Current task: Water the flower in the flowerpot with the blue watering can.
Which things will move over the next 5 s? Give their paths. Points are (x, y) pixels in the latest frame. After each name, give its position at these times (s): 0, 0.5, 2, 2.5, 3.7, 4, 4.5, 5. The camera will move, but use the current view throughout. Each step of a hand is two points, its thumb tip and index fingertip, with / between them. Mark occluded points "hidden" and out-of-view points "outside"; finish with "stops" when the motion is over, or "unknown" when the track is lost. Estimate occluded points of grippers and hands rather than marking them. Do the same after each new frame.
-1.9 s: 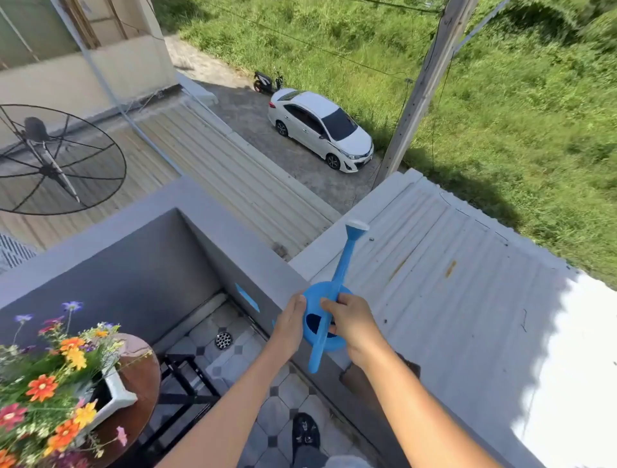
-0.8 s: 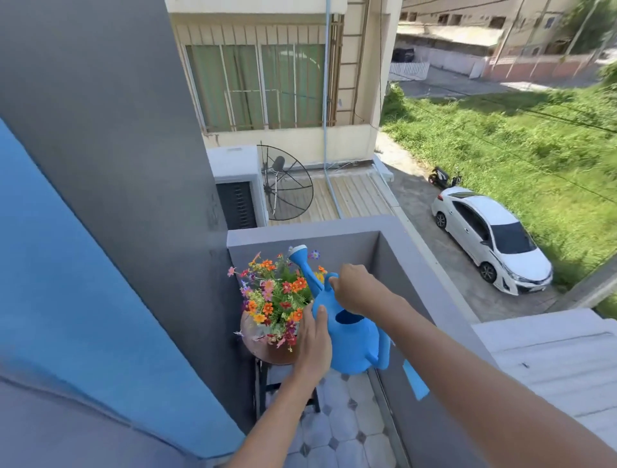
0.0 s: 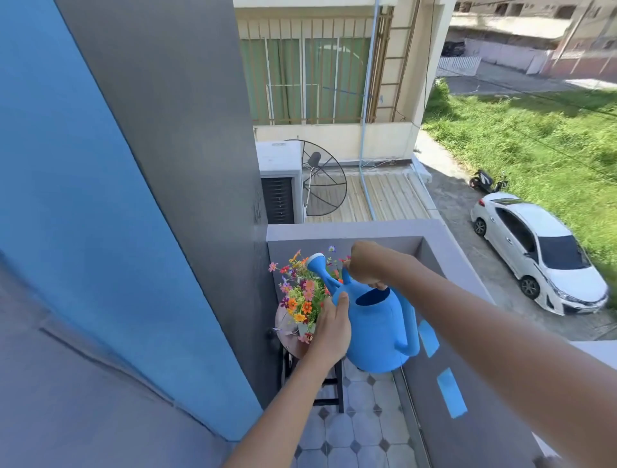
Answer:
blue watering can: (374, 326) (376, 328) (381, 339) (401, 377) (439, 372) (411, 361) (428, 354) (452, 352)
left hand: (344, 291)/(348, 301) (346, 289)/(350, 304) (346, 299)/(351, 314) (363, 331)/(366, 348) (399, 328)/(392, 334) (372, 320)/(368, 331) (394, 305)/(385, 326) (412, 308)/(404, 326)
right hand: (359, 268)/(362, 272) (357, 264)/(364, 261) (354, 271)/(360, 267) (365, 300)/(374, 310) (404, 297)/(416, 304) (375, 291)/(386, 296) (393, 282)/(408, 291) (420, 278)/(433, 293)

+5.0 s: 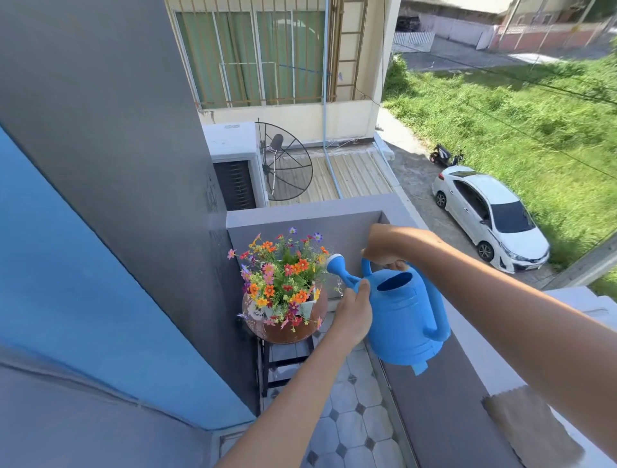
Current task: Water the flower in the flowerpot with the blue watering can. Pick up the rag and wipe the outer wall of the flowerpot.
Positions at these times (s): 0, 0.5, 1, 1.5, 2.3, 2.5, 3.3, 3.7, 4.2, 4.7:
blue watering can: (400, 317) (362, 311) (351, 314) (349, 301) (433, 289) (460, 298) (475, 311) (482, 316) stops
brown rag: (532, 427) (532, 427) (532, 427) (532, 427) (532, 427) (532, 427) (532, 427) (532, 427) (538, 434) (503, 401)
left hand: (364, 279)/(360, 297) (325, 274)/(331, 292) (314, 278)/(320, 297) (323, 264)/(326, 277) (431, 266)/(430, 264) (468, 271)/(460, 277) (481, 288)/(486, 290) (533, 270)/(533, 269) (541, 415)/(522, 391) (517, 378)/(496, 370)
right hand: (371, 250)/(382, 263) (333, 245)/(343, 251) (318, 251)/(325, 254) (332, 237)/(346, 254) (461, 259)/(453, 259) (494, 267)/(489, 267) (510, 290)/(497, 289) (558, 342)/(552, 338) (562, 448)/(579, 459) (526, 398)/(519, 404)

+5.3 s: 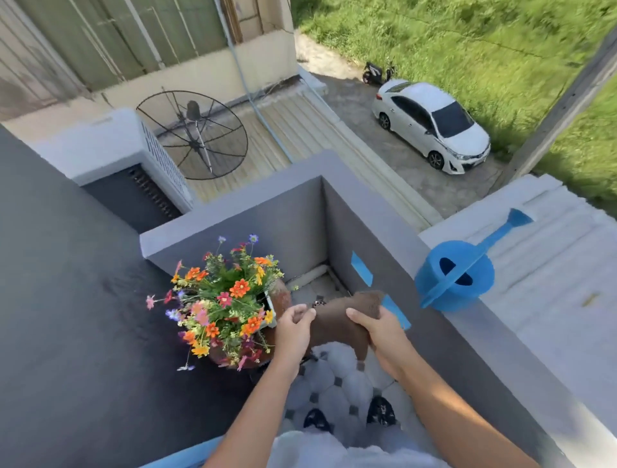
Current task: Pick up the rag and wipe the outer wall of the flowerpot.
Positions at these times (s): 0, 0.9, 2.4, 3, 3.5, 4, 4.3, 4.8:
brown rag: (341, 321) (317, 297) (254, 196) (242, 219) (261, 252) (252, 194) (266, 196) (250, 229)
white flowerpot with colorful flowers: (231, 309) (234, 317) (202, 243) (193, 238) (193, 232) (199, 235) (199, 229) (188, 225)
left hand: (313, 310)/(312, 309) (267, 321)/(266, 318) (221, 262)/(225, 261) (214, 256)/(217, 260) (209, 253)/(203, 260) (219, 248)/(216, 253) (218, 247)/(212, 253) (205, 243)/(195, 248)
right hand: (347, 313)/(346, 308) (315, 289)/(319, 286) (250, 214)/(243, 206) (244, 239)/(229, 229) (275, 264)/(254, 255) (249, 201)/(240, 186) (265, 195)/(261, 190) (257, 251)/(238, 236)

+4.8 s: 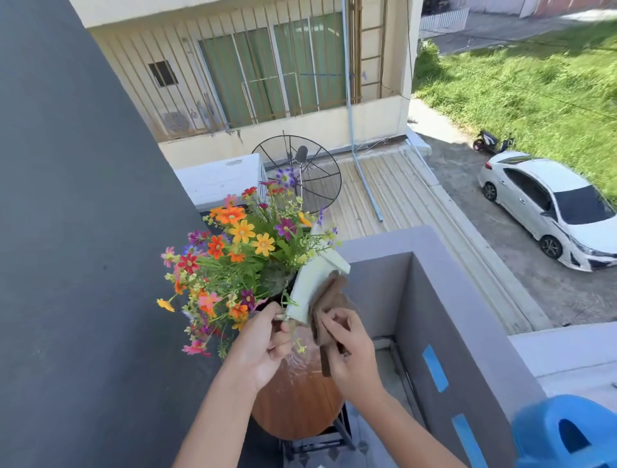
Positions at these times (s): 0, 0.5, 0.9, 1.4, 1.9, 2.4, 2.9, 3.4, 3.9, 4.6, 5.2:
brown rag: (329, 307) (321, 299) (319, 306) (351, 253) (338, 263) (320, 287) (327, 293) (358, 271) (379, 306) (358, 324) (337, 322)
white flowerpot with colorful flowers: (272, 277) (276, 274) (270, 281) (279, 283) (278, 276) (273, 272) (274, 268) (289, 273) (307, 279) (311, 263) (301, 259)
left hand: (284, 312)/(275, 318) (288, 306)/(283, 316) (284, 309)/(285, 319) (295, 315)/(295, 323) (295, 306)/(294, 316) (285, 299)/(289, 307) (289, 301)/(282, 309) (288, 314)/(278, 322) (268, 309)/(256, 312) (227, 276)/(234, 296) (312, 291)/(317, 310)
right hand: (331, 335)/(316, 316) (324, 327)/(306, 310) (321, 327)/(305, 309) (349, 257)/(345, 241) (333, 270)/(324, 260) (317, 305)/(306, 286) (325, 302)/(316, 284) (353, 239)/(347, 238) (356, 255)/(373, 269) (355, 274)/(356, 277) (333, 287)/(344, 299)

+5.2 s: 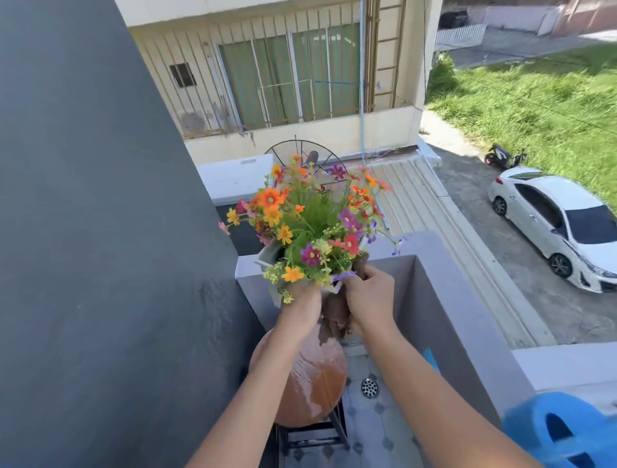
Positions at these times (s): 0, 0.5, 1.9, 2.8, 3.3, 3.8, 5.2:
brown rag: (338, 305) (342, 287) (352, 303) (361, 262) (334, 243) (343, 225) (345, 308)
white flowerpot with colorful flowers: (308, 246) (298, 245) (302, 241) (296, 244) (285, 229) (287, 230) (309, 250)
left hand: (317, 277)/(321, 295) (288, 299)/(308, 295) (294, 274)/(299, 284) (291, 272)/(298, 282) (287, 263)/(292, 274) (288, 266)/(291, 277) (246, 255)/(257, 278)
right hand: (337, 273)/(346, 285) (354, 251)/(343, 256) (354, 318)/(340, 302) (367, 257)/(363, 245) (327, 270)/(314, 243) (337, 229)/(334, 204) (343, 246)/(348, 264)

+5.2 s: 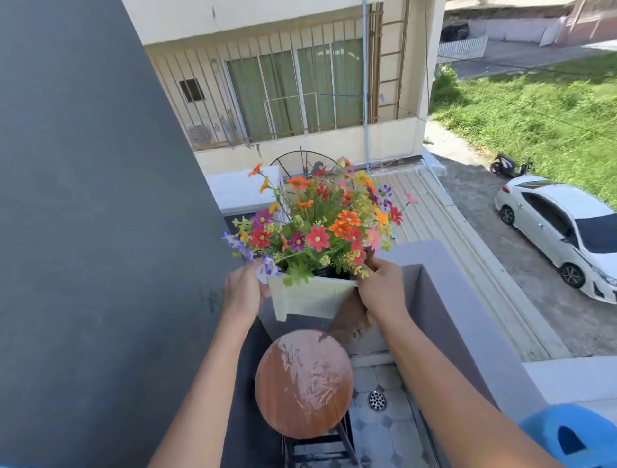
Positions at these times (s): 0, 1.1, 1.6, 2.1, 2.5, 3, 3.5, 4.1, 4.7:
brown rag: (352, 316) (370, 258) (347, 291) (351, 254) (377, 268) (345, 252) (341, 279) (374, 277) (372, 301)
white flowerpot with colorful flowers: (316, 259) (313, 252) (298, 239) (301, 237) (313, 245) (303, 234) (303, 237) (312, 242) (324, 252)
left hand: (255, 264)/(266, 285) (309, 288)/(317, 301) (292, 278)/(299, 289) (312, 277)/(317, 289) (315, 286)/(323, 295) (304, 271)/(312, 281) (304, 273)/(307, 282) (290, 268)/(277, 278) (282, 258)/(282, 274)
right hand: (349, 255)/(354, 273) (378, 240)/(367, 244) (341, 320)/(326, 285) (343, 267)/(335, 259) (382, 264)/(376, 262) (339, 276)/(329, 267) (349, 248)/(343, 252) (366, 230)/(366, 236) (360, 255)/(366, 260)

